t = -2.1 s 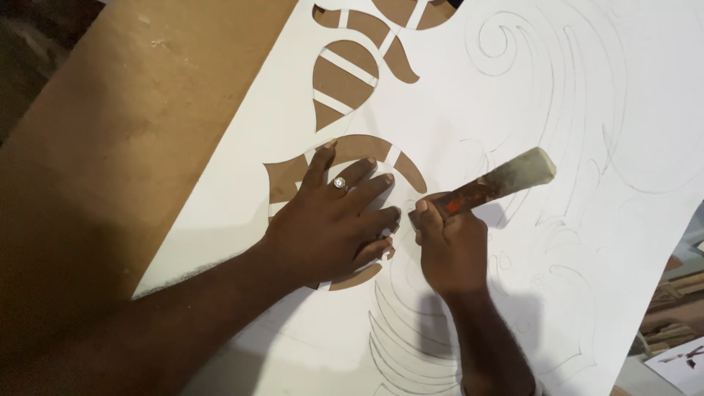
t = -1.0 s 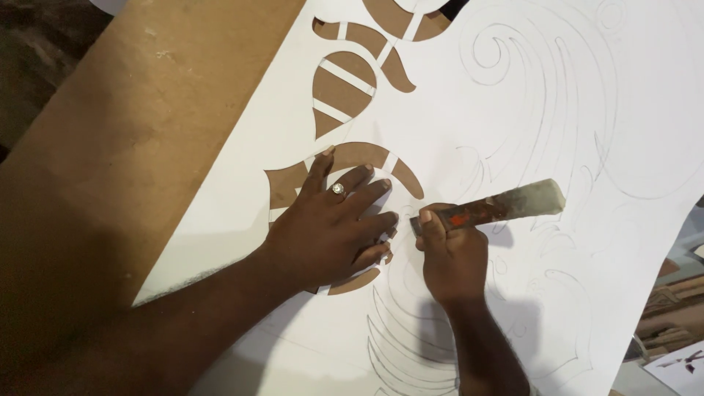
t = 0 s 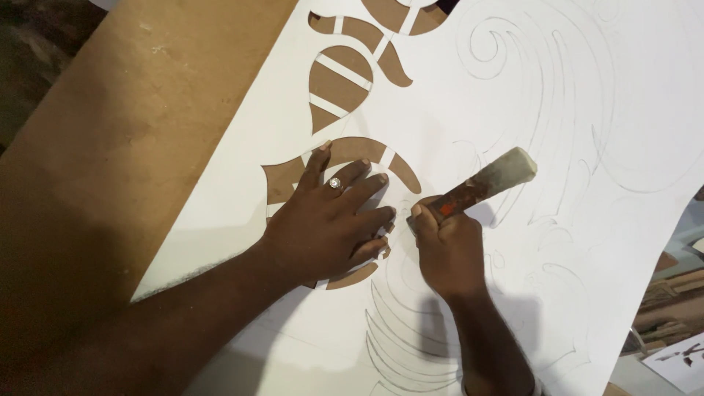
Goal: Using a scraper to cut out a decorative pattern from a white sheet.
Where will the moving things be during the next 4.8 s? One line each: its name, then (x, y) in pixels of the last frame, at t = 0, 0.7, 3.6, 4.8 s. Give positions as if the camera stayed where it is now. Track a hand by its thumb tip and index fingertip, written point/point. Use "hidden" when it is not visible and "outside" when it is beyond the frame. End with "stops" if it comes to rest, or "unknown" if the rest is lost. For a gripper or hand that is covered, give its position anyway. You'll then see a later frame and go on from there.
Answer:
flat metal scraper blade with taped handle: (474, 190) (495, 259) hidden (515, 265)
large white stencil sheet: (448, 173) (448, 173) (423, 186) (418, 185)
left hand: (384, 248)/(382, 221) (384, 246)/(384, 209) (377, 355)/(398, 295) (392, 307)/(407, 254)
right hand: (418, 208)/(413, 220) (430, 242)/(426, 240) unknown

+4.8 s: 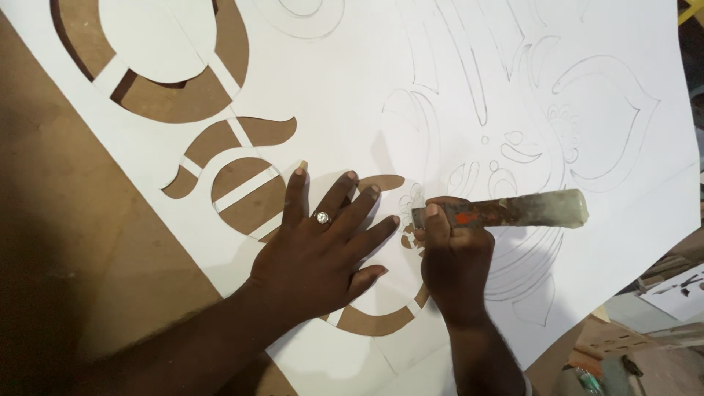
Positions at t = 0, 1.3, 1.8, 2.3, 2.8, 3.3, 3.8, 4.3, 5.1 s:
flat metal scraper blade with taped handle: (500, 212) (511, 227) (504, 220) (505, 205) (500, 205) (509, 219) stops

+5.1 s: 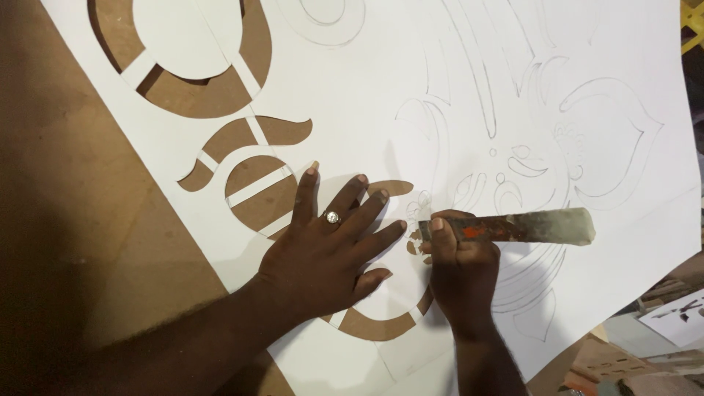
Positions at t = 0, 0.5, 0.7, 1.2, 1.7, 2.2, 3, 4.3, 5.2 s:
flat metal scraper blade with taped handle: (507, 228) (508, 234) (506, 230) (503, 226) (500, 209) (483, 209) (504, 230) (507, 224) (489, 213)
right hand: (440, 220)/(430, 226) (441, 225)/(426, 238) (440, 223)/(428, 231) (439, 221)/(427, 227) (437, 215)/(427, 220) (428, 214)/(420, 217) (440, 222)/(430, 221) (441, 221)/(434, 219) (425, 231)/(422, 235)

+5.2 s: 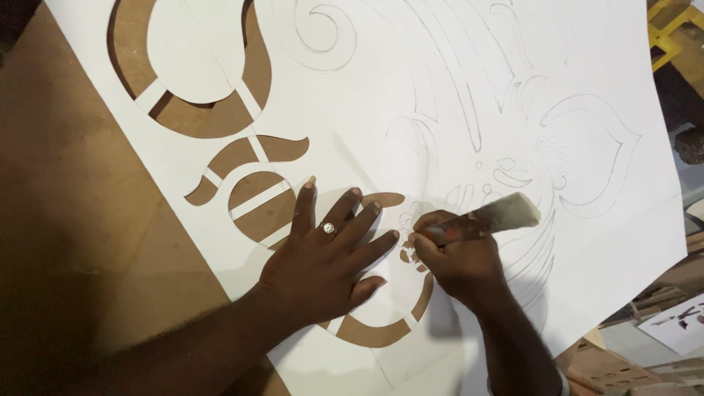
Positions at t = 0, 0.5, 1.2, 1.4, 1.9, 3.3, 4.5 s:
flat metal scraper blade with taped handle: (476, 222) (469, 225) (482, 238) (476, 235) (478, 242) (479, 218) (513, 230)
right hand: (416, 240)/(414, 244) (417, 239)/(416, 239) (417, 243)/(414, 241) (415, 244)/(415, 244) (420, 242)/(413, 242) (428, 235)/(422, 235) (447, 236)/(439, 230)

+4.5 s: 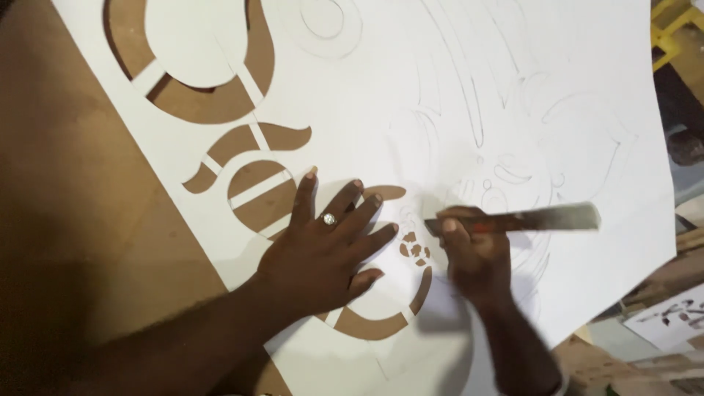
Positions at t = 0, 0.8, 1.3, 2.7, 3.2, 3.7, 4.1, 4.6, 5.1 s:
flat metal scraper blade with taped handle: (513, 221) (498, 261) (514, 266) (504, 261) (491, 193) (480, 181) (464, 171) (478, 175) (472, 175)
left hand: (378, 276)/(392, 226) (411, 246)/(417, 223) (418, 221)/(415, 228) (414, 226)/(413, 215) (400, 246)/(405, 224) (396, 245)/(398, 226) stops
right hand: (446, 227)/(438, 221) (435, 238)/(432, 230) (451, 241)/(444, 234) (445, 237)/(442, 228) (431, 206)/(426, 217) (424, 198)/(421, 210) (416, 197)/(422, 211) (423, 201)/(419, 210) (416, 200)/(417, 212)

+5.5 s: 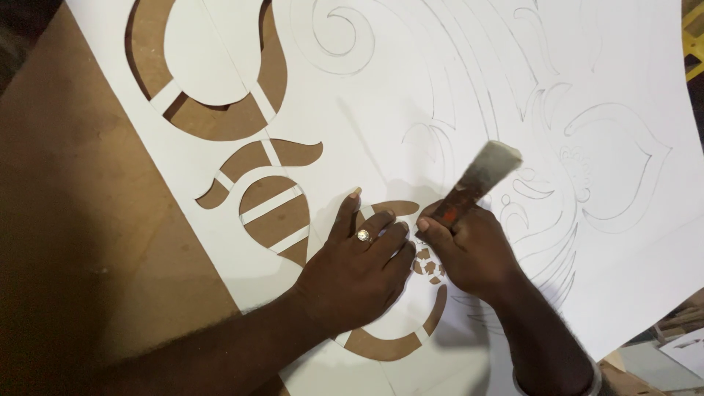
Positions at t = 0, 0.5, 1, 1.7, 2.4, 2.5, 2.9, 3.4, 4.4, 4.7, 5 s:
flat metal scraper blade with taped handle: (469, 190) (451, 185) (510, 204) (513, 237) (504, 245) (509, 245) (500, 229) (484, 220) (532, 248) stops
left hand: (406, 268)/(406, 245) (402, 265)/(405, 244) (402, 268)/(403, 245) (419, 261)/(419, 242) (415, 250)/(417, 245) (413, 250)/(415, 248) (415, 248)/(415, 243) (416, 244)/(413, 240) (415, 272)/(411, 265) (380, 374)/(383, 366) (367, 388)/(379, 381)
right hand: (421, 221)/(426, 232) (413, 219)/(437, 242) (447, 224)/(446, 238) (443, 242)/(438, 241) (439, 245)/(436, 242) (442, 244)/(438, 241) (435, 240)/(430, 237) (428, 235)/(428, 242) (462, 237)/(455, 234) (461, 231)/(454, 229) (459, 233)/(455, 229)

